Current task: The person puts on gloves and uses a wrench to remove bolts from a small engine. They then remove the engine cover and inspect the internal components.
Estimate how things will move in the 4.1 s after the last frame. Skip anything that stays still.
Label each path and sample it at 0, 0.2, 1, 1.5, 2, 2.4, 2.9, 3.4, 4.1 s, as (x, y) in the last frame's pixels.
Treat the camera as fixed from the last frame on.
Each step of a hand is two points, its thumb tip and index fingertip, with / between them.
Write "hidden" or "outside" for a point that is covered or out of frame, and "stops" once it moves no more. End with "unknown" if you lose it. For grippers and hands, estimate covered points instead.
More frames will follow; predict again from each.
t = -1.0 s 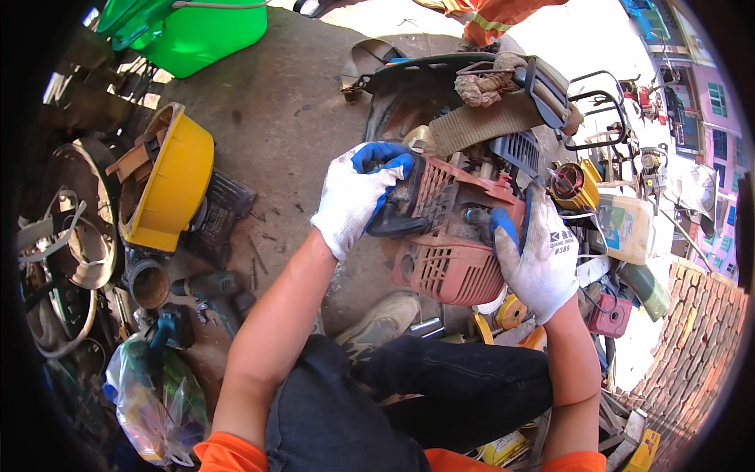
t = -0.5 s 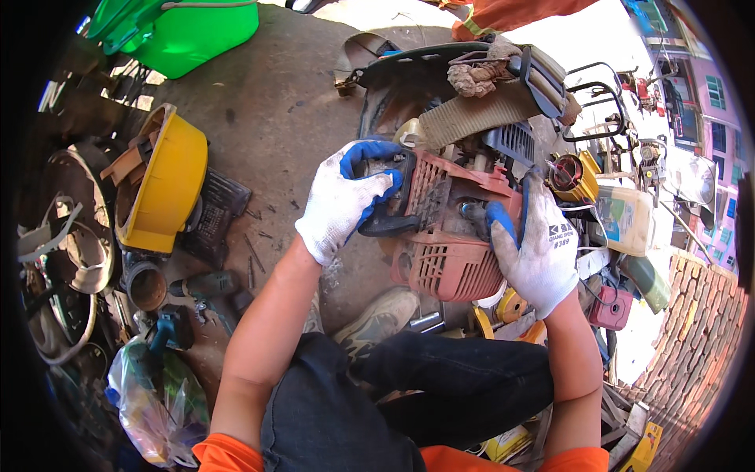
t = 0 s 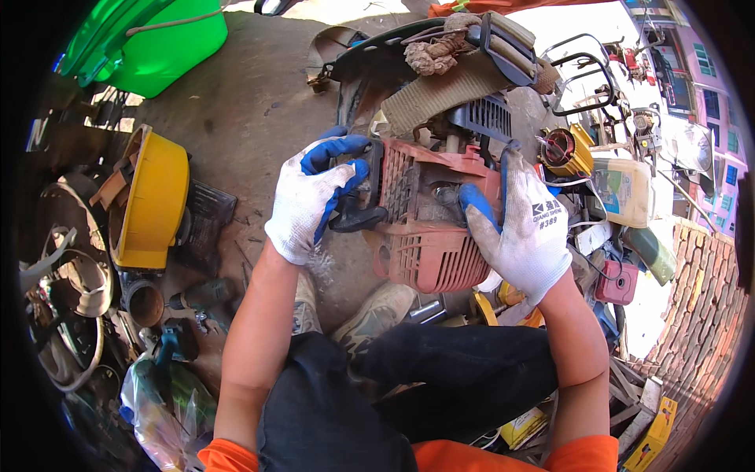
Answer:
left hand: (356, 167)/(360, 144) (352, 165)/(358, 143) (361, 149)/(364, 137) (362, 146)/(361, 137) (366, 140)/(371, 130) (370, 143)/(374, 131) (366, 143)/(373, 128) (367, 150)/(373, 130) (333, 155)/(339, 133)
right hand: (479, 206)/(510, 153) (472, 209)/(510, 151) (468, 205)/(518, 149) (468, 204)/(516, 149) (469, 204)/(517, 150) (471, 204)/(515, 152) (480, 200)/(514, 154) (473, 205)/(517, 151) (494, 198)/(528, 149)

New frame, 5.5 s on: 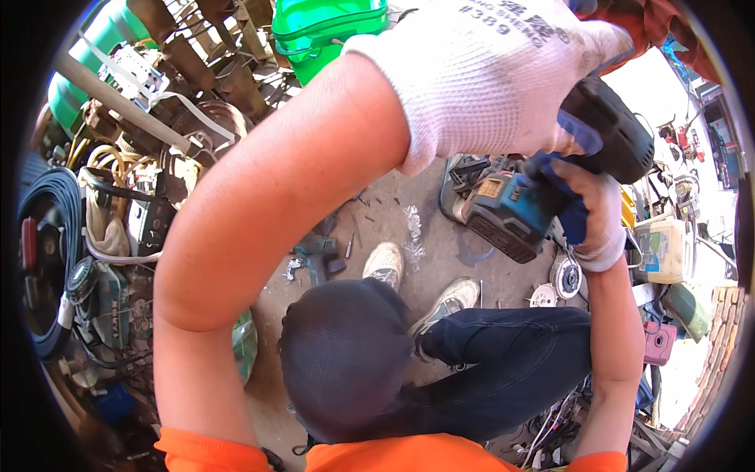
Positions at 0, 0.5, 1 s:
blue and black cordless impact wrench: (554, 177) (609, 227) (592, 211)
left hand: (560, 106)/(574, 30) (350, 214)/(346, 204) (367, 212)/(358, 205)
right hand: (555, 181)/(547, 166) (658, 226)/(646, 194) (643, 209)/(632, 182)

